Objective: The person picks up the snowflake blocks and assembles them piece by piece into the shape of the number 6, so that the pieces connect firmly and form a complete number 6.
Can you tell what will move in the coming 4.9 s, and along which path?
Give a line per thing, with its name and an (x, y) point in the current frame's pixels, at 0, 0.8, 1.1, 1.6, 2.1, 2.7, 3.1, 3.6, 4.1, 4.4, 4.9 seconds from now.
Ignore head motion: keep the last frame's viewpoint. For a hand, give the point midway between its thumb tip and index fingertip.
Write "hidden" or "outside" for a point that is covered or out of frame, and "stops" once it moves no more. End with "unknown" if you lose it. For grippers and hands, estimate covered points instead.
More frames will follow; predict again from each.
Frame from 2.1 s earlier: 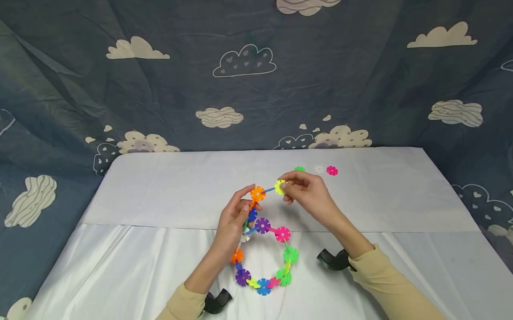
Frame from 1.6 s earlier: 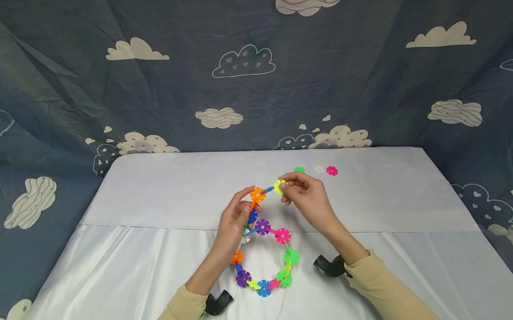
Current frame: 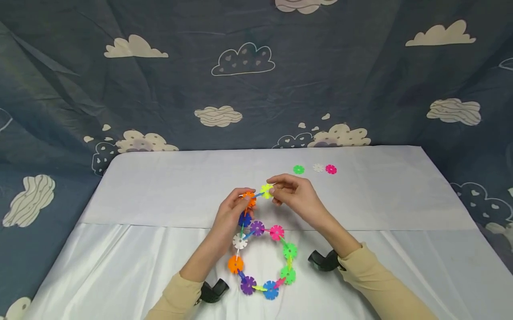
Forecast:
multicolored snowflake block assembly: (257, 229) (259, 234) (258, 235) (257, 237) (257, 236) (261, 235) (263, 236) stops
green snowflake block: (298, 169) (298, 169) (298, 169) (298, 169) (299, 171) (289, 184) (282, 193) (275, 197) stops
left hand: (259, 194) (268, 196) (267, 195) (270, 198) (270, 198) (272, 193) (272, 193) (270, 195) stops
right hand: (275, 188) (298, 186) (315, 171) (315, 169) (306, 171) (294, 182) (290, 191) (284, 198) (283, 199) (296, 197) (337, 177)

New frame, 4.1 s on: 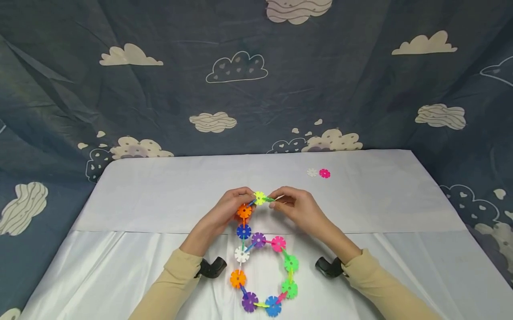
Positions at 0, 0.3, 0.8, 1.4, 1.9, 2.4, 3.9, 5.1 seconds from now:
pink snowflake block: (325, 173) (325, 173) (325, 173) (324, 174) (326, 180) (310, 183) (278, 199) (277, 200)
right hand: (277, 202) (290, 200) (330, 180) (330, 174) (331, 178) (318, 183) (284, 197) (282, 199)

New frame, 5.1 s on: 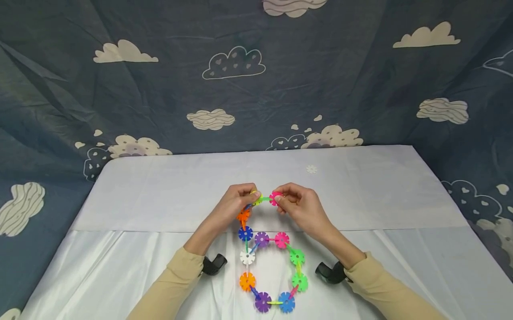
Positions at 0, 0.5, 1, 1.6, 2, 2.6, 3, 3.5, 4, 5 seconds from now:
white snowflake block: (311, 169) (311, 169) (311, 169) (311, 169) (312, 171) (300, 186) (287, 195) (280, 198) stops
left hand: (264, 198) (267, 192) (272, 197) (272, 199) (271, 201) (271, 199) (272, 197) (272, 200) (274, 199) (260, 204)
right hand: (281, 197) (279, 191) (310, 174) (319, 168) (318, 172) (307, 185) (295, 194) (290, 200) (289, 198) (294, 247)

